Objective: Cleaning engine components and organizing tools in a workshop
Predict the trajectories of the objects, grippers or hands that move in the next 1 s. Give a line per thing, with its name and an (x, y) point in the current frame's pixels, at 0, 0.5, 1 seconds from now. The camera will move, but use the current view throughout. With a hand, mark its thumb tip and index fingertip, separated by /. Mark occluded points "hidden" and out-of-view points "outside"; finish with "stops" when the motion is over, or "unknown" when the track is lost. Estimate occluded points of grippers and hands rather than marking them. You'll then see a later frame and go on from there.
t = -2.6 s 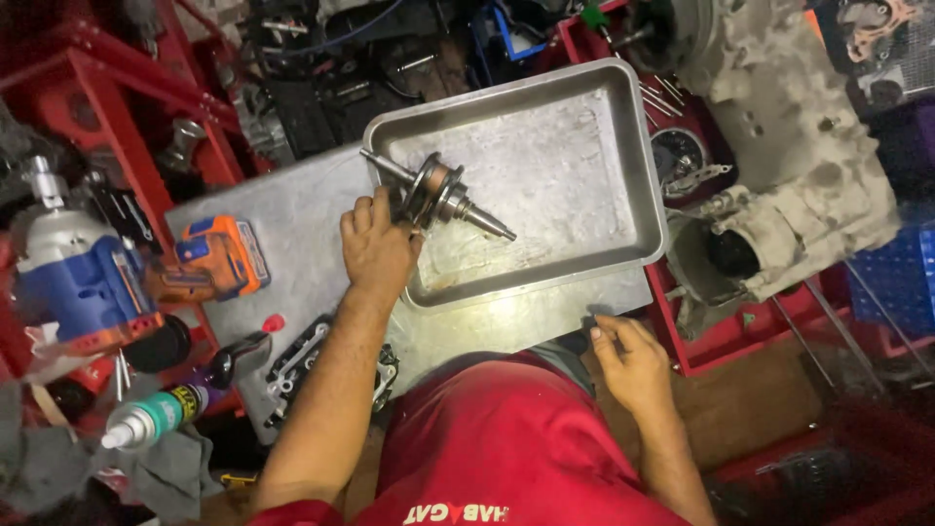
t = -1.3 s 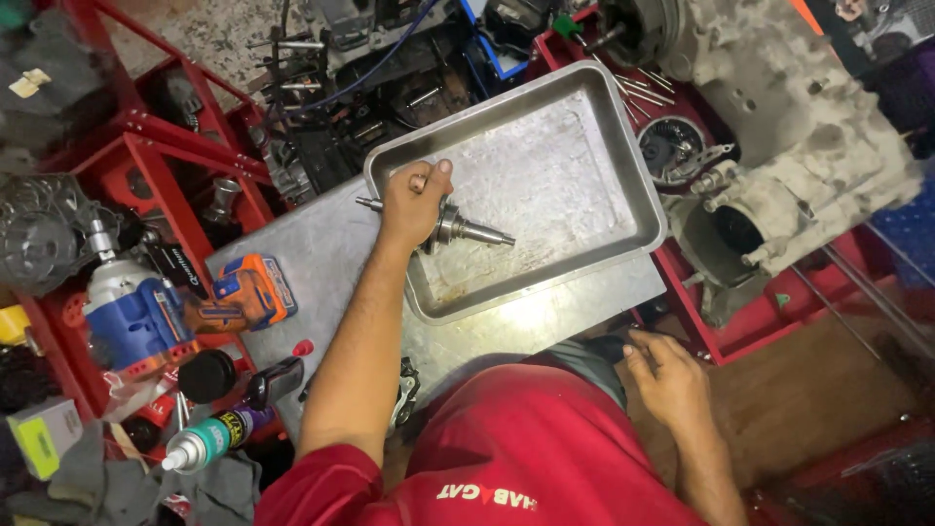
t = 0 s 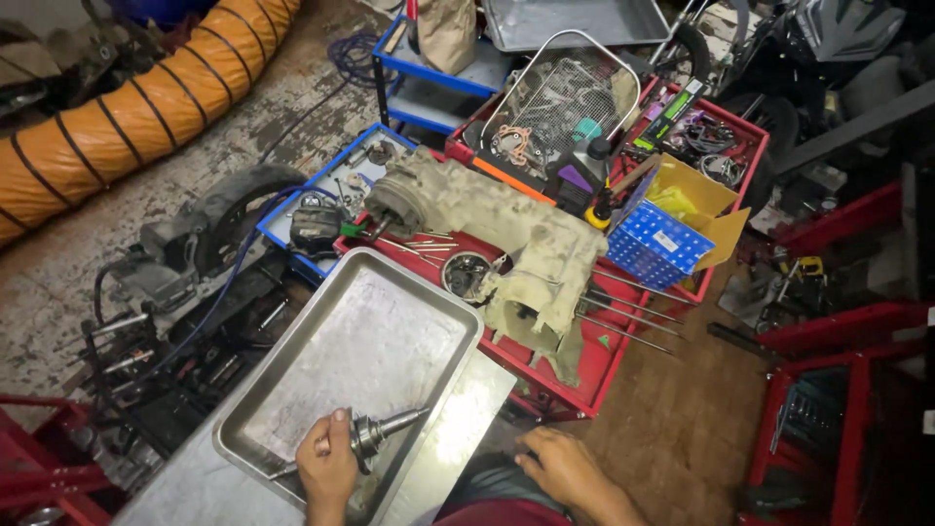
steel crankshaft: (355, 440) (356, 437) (428, 451)
left hand: (338, 415)/(348, 440) (331, 411)/(334, 426) (443, 447)/(429, 445)
right hand: (519, 459)/(519, 444) (574, 471)/(576, 457) (702, 499)/(696, 485)

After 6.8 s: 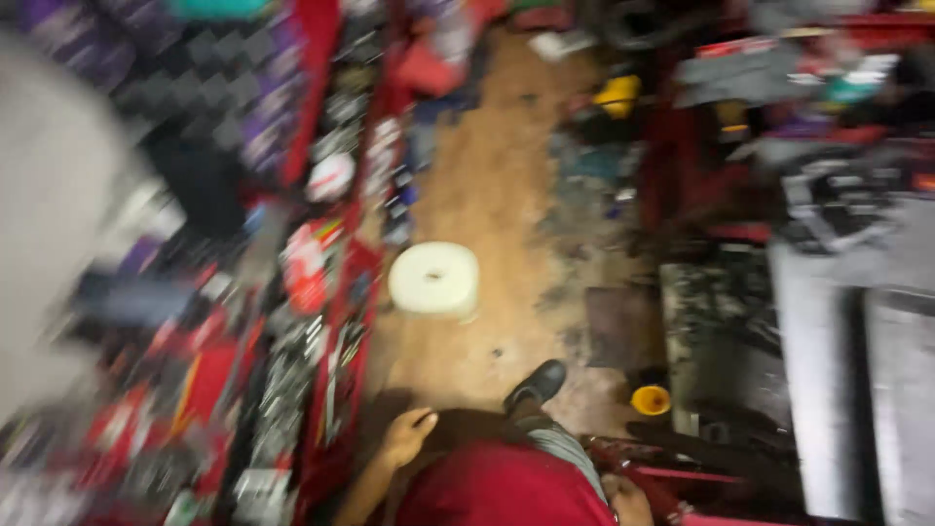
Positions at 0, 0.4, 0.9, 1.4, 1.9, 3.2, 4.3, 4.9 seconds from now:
gray cloth rag: (738, 76) (738, 76) (738, 76) (778, 27) (848, 12) (847, 243) (855, 192) (840, 178)
left hand: (440, 413)/(437, 405) (530, 262)/(526, 254) (721, 72)/(721, 68) outside outside/(797, 12) (788, 205)/(811, 188) (795, 190)/(796, 173) (832, 172)/(831, 178)
right hand: (608, 486)/(600, 491) (649, 402)/(639, 409) (626, 344)/(617, 352) (721, 187)/(725, 198) outside outside/(917, 286) (855, 168)/(824, 198) (529, 282)/(523, 283)

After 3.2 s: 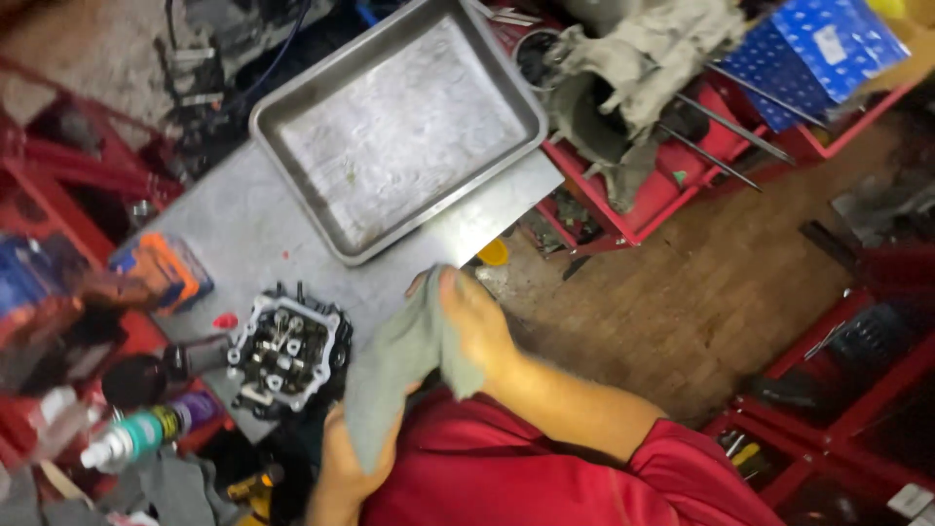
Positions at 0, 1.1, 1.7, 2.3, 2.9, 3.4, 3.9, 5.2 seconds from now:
gray cloth rag: (406, 358) (356, 393) (298, 374) (311, 337) (299, 426) (245, 477) (119, 512) (180, 499)
left hand: (398, 419)/(370, 421) (398, 445)/(368, 447) (313, 394)/(301, 372) (302, 358)/(293, 351) (284, 453)/(301, 418) (252, 498)/(264, 495) (157, 521)/outside (428, 424)/(425, 421)
right hand: (446, 276)/(417, 294) (360, 444)/(390, 420) (546, 454)/(546, 454) (550, 415)/(561, 413) (567, 383)/(573, 385) (560, 346)/(585, 354) unknown

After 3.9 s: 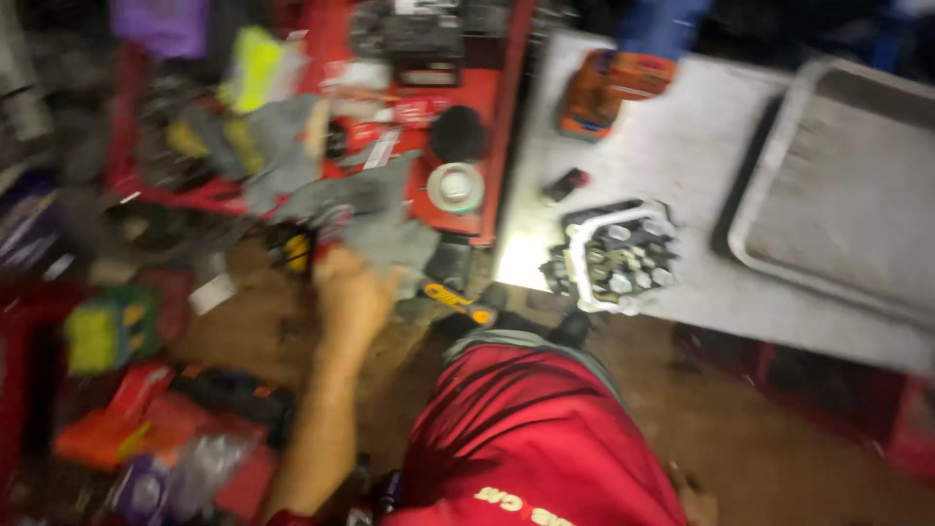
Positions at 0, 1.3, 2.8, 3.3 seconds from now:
gray cloth rag: (383, 234) (405, 263) stops
rectangular metal tray: (850, 190) (850, 190) (850, 190) (899, 206)
left hand: (409, 274)/(387, 259) (586, 398)/(571, 387) (591, 333)/(577, 333) (587, 351)/(582, 358)

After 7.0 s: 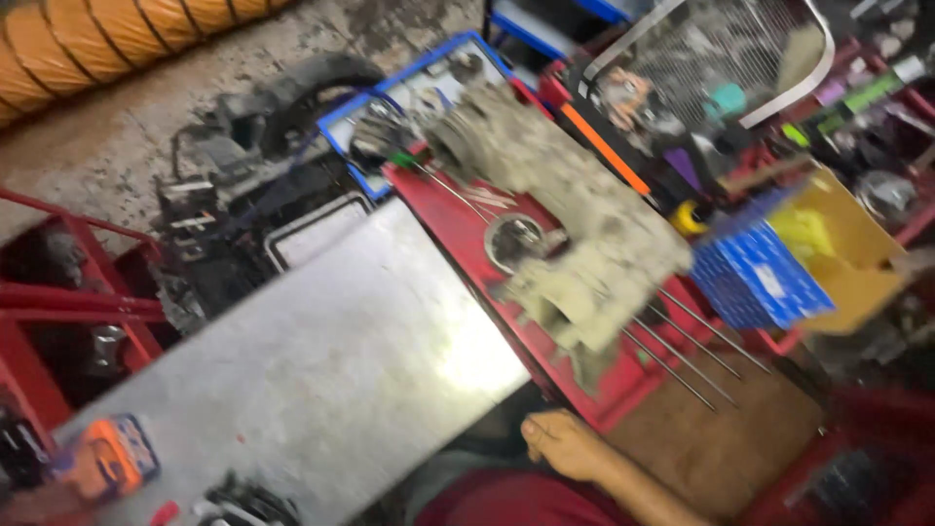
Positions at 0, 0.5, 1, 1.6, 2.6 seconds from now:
right hand: (524, 424)/(535, 451) (591, 474)/(589, 457) (590, 466)/(589, 446) (566, 457)/(565, 434) (261, 498)/(274, 478)

